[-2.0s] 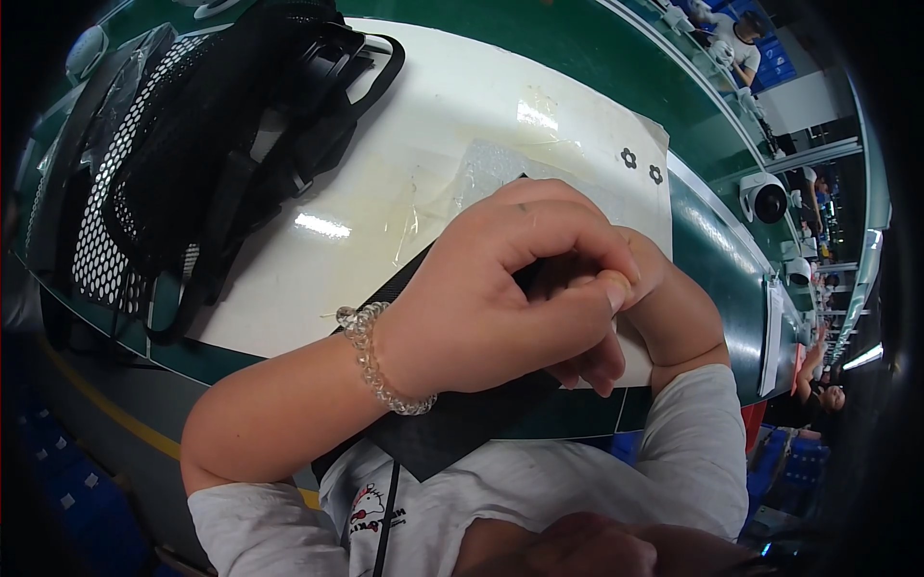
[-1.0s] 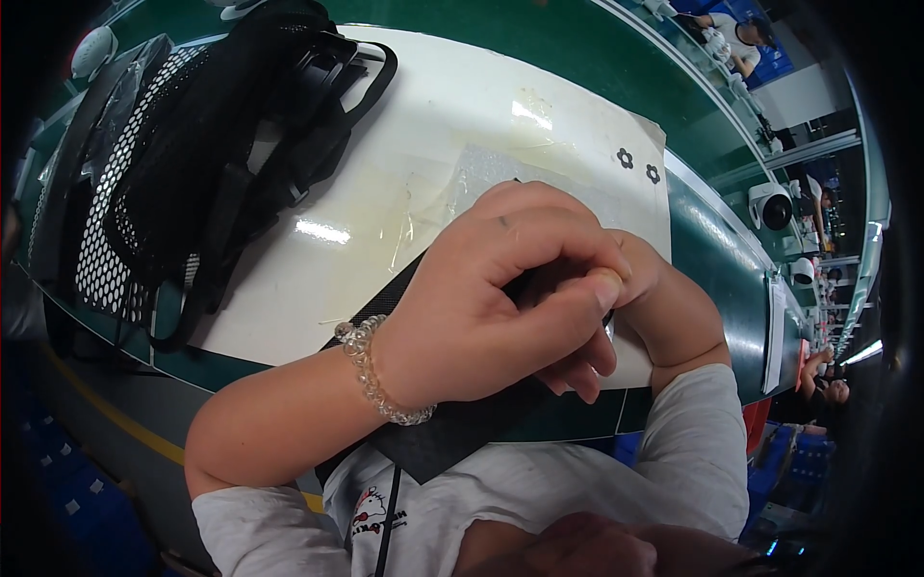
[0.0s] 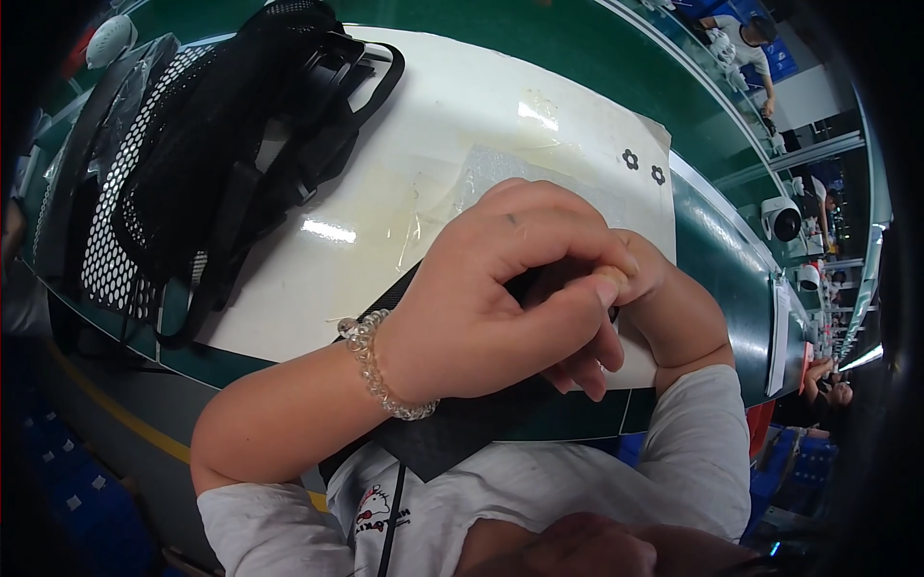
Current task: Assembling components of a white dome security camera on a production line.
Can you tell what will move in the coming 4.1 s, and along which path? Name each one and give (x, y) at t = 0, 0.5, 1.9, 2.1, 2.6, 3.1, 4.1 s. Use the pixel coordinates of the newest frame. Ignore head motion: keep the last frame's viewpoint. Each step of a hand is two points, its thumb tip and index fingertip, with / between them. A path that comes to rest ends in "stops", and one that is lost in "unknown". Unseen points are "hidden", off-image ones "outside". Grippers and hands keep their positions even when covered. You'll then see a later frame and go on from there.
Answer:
left hand: (587, 295)/(617, 270) (595, 297)/(613, 275) (594, 295)/(616, 283) (598, 297)/(622, 282) (597, 300)/(630, 284) (591, 299)/(624, 286) (586, 286)/(610, 275)
right hand: (598, 289)/(582, 332) (587, 290)/(563, 322) (569, 296)/(525, 305) (569, 297)/(529, 308) (601, 302)/(576, 336) (581, 304)/(562, 340) (607, 276)/(566, 391)

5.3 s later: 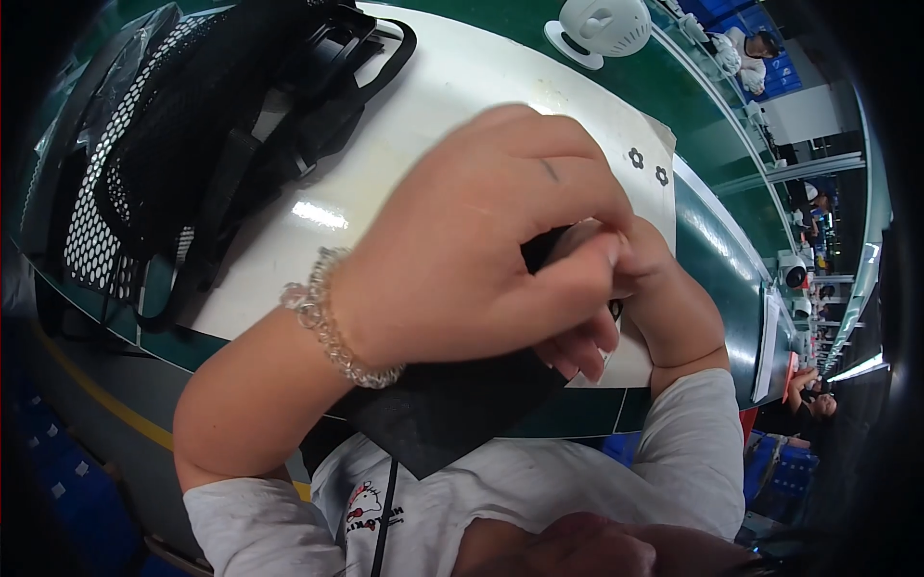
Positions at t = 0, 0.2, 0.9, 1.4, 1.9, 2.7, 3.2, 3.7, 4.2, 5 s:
black sheet of adhesive foot pads: (462, 387) (462, 387) (462, 387) (462, 387) (462, 387) (498, 315) (506, 350) (492, 392) (522, 417) (497, 409)
white dome camera: (602, 27) (602, 27) (602, 27) (602, 27) (602, 27) (706, 106) (685, 86) (627, 238) (669, 260) (669, 260)
left hand: (587, 246)/(616, 230) (546, 213)/(583, 195) (630, 265)/(660, 265) (633, 286)/(663, 288) (638, 292)/(668, 289) (532, 249)/(539, 147) (517, 321)/(585, 260) (447, 409)/(467, 381) (489, 423)/(475, 357) (456, 382)/(434, 361)
right hand: (624, 229)/(618, 354) (595, 194)/(618, 314) (646, 259)/(620, 356) (654, 275)/(621, 370) (663, 276)/(622, 369) (650, 107)/(666, 101) (738, 88)/(737, 68) (687, 222)/(693, 158) (623, 389)/(651, 370) (644, 376)/(658, 396)

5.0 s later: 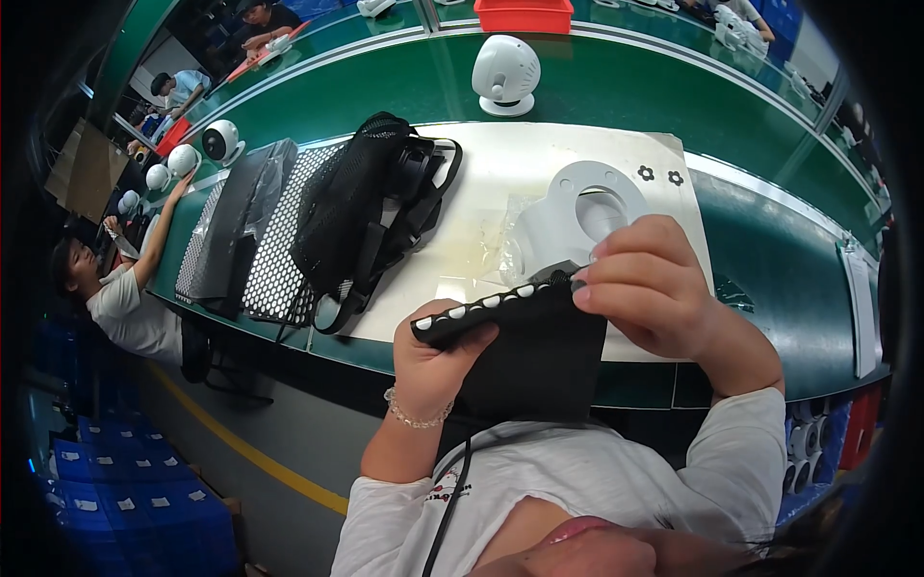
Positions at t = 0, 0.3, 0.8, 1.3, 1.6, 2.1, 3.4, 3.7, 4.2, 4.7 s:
black sheet of adhesive foot pads: (527, 351) (530, 355) (549, 357) (565, 355) (559, 359) (561, 370) (560, 370) (565, 367) (561, 369) (556, 376)
white dome camera: (577, 221) (577, 221) (577, 221) (588, 228) (585, 228) (573, 243) (589, 236) (593, 235) (588, 240) (583, 140)
small round black foot pad: hidden hidden hidden (612, 184) (609, 186) (614, 190) (614, 190) (614, 190) (614, 190) (604, 111)
small round black foot pad: hidden hidden hidden (609, 145) (597, 169) (572, 207) (569, 203) (569, 203) (569, 203) hidden
small round black foot pad: hidden hidden hidden hidden hidden hidden (596, 279) (596, 279) (596, 279) (570, 170)
small round black foot pad: hidden hidden hidden hidden hidden hidden hidden (636, 259) (638, 262) (608, 195)
left hand: (493, 329)/(476, 312) (500, 335)/(487, 326) (521, 340)/(515, 323) (546, 332)/(553, 308) (540, 339)/(552, 315) (540, 350)/(556, 320) (547, 333)/(531, 323) (549, 331)/(532, 319) (548, 336)/(547, 317) (536, 352)/(537, 340)
right hand: (597, 296)/(589, 296) (596, 309)/(604, 311) (629, 292)/(634, 252) (625, 182)/(615, 113) (635, 203)/(620, 129) (592, 211)/(565, 153) (618, 326)/(624, 325) (642, 261)/(645, 254) (654, 258)/(644, 209) (601, 130)/(606, 117)

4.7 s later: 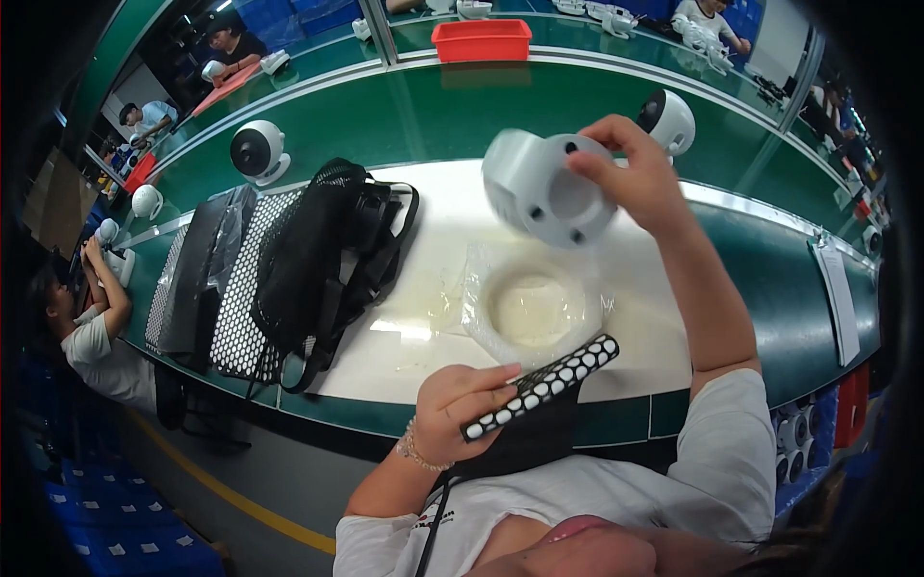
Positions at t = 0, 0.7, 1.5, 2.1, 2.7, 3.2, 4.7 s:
white dome camera: (549, 188) (782, 185) stops
white dome camera: (667, 121) (689, 132) (551, 286) (549, 286) (549, 286) (549, 286) (552, 300)
small round black foot pad: hidden hidden hidden hidden hidden (605, 214) (586, 246)
left hand: (509, 402)/(509, 392) (509, 405)/(513, 389) (509, 397)/(492, 396) (495, 400)/(472, 386) (506, 402)/(483, 398) (524, 391)/(512, 377) (512, 401)/(522, 382)
right hand: (567, 167)/(573, 152) (653, 158)/(672, 149) (586, 242)/(577, 215) (594, 384)/(595, 356) (589, 393)/(565, 389) (608, 255)/(613, 195) (607, 259)/(600, 177)

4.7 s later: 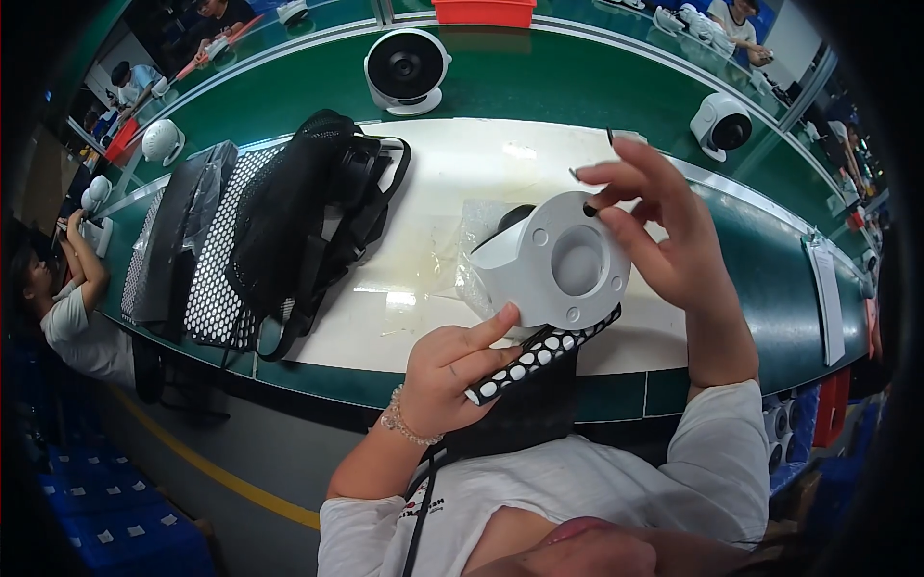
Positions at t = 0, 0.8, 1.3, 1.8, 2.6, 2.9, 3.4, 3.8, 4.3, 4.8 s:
black sheet of adhesive foot pads: (534, 392) (527, 401) (527, 400) (529, 400) (526, 399) (527, 397) (533, 392) (535, 394) (527, 379) (482, 293)
white dome camera: (553, 264) (530, 267) (542, 263) (543, 261) (548, 256) (551, 258) (552, 257) (657, 206) (717, 127) (726, 135)
small round black foot pad: (575, 175) (535, 221) (537, 231) (537, 231) (537, 231) (537, 231) (537, 231) hidden hidden hidden
left hand: (501, 373)/(513, 352) (506, 371)/(515, 351) (504, 370)/(512, 347) (504, 368)/(513, 346) (497, 371)/(509, 344) (496, 373)/(508, 347) (501, 367)/(508, 346) (493, 382)/(506, 360) (494, 361)/(489, 340) (471, 212)/(438, 141)
right hand: (612, 224)/(612, 135) (574, 265)/(540, 240) (585, 317)/(585, 310) (578, 310)/(579, 302) (598, 325)/(603, 319) (617, 291)/(615, 275) (595, 248)/(582, 180) (708, 211)/(707, 181) (696, 151)/(698, 155) (580, 208)/(567, 242)

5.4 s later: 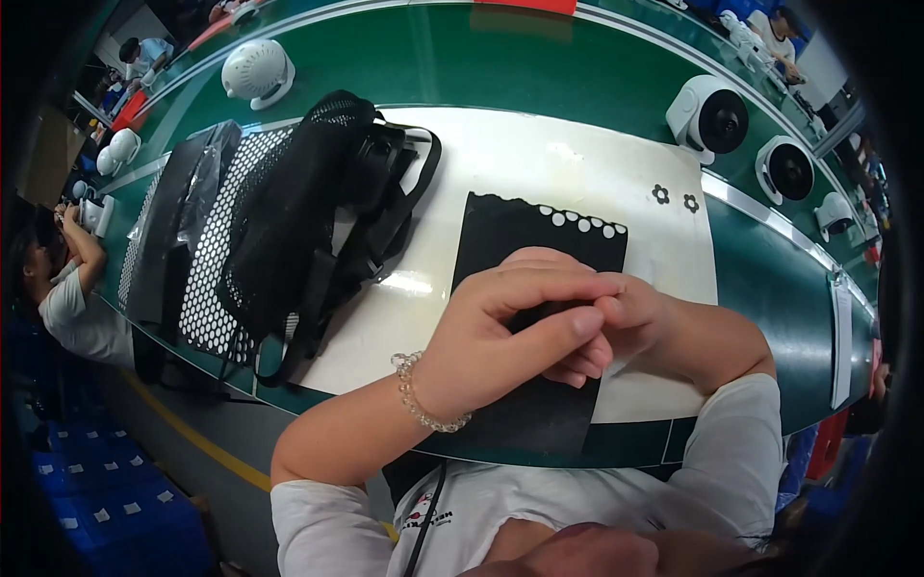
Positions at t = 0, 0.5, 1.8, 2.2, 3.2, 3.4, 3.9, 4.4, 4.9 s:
left hand: (579, 320)/(607, 293) (587, 328)/(605, 297) (574, 314)/(592, 294) (573, 311)/(584, 294) (577, 309)/(588, 292) (558, 297)/(576, 284) (525, 276)/(548, 260) (517, 275)/(532, 259) (519, 272)/(537, 260)
right hand: (604, 286)/(611, 359) (606, 308)/(608, 363) (600, 292)/(609, 359) (595, 291)/(603, 360) (599, 288)/(612, 364) (585, 283)/(609, 359) (555, 259)/(574, 315) (545, 252)/(544, 299) (543, 251)/(543, 298)

